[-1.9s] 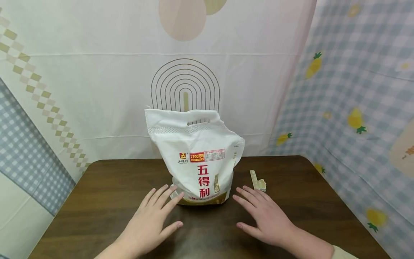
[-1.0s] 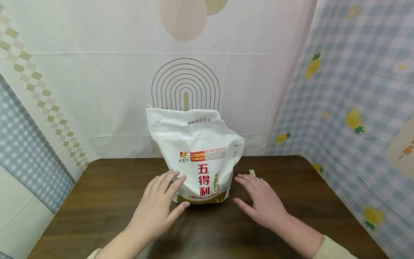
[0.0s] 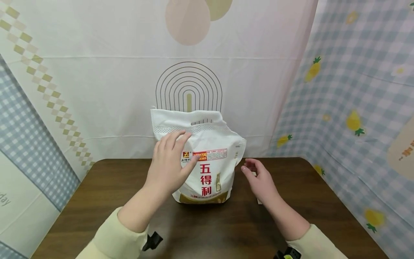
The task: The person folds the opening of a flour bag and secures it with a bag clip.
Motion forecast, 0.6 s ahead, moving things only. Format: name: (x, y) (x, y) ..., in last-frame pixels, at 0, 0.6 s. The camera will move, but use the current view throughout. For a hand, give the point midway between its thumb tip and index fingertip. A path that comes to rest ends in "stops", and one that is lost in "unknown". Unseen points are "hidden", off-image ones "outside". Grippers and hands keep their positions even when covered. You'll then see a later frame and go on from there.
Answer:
left hand: (196, 145) (204, 122)

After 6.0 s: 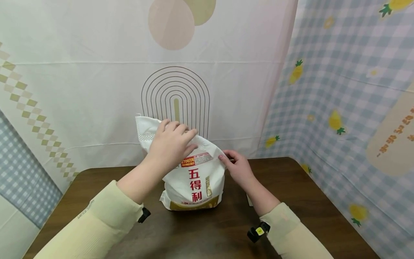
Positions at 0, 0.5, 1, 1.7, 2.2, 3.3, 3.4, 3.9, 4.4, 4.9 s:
cream bag clip: (250, 201) (250, 201) (250, 201) (250, 201) (250, 201) (249, 187) (249, 187) (248, 189) (249, 188) (248, 177)
right hand: (221, 155) (222, 156) (223, 156) (229, 160) (243, 170) (255, 186) (255, 186) (253, 187) (253, 185) (252, 174)

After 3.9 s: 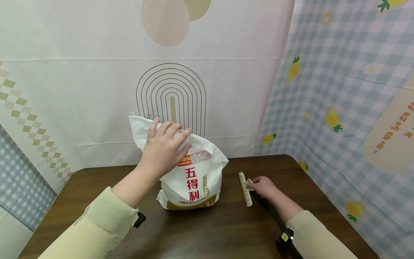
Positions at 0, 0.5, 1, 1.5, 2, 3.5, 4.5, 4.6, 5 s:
cream bag clip: (246, 189) (246, 187) (245, 177) (241, 165) (241, 146) (230, 142) (212, 147) stops
right hand: (250, 185) (250, 183) (249, 172) (245, 161) (247, 150) (235, 146) (221, 151) (220, 151) (216, 150)

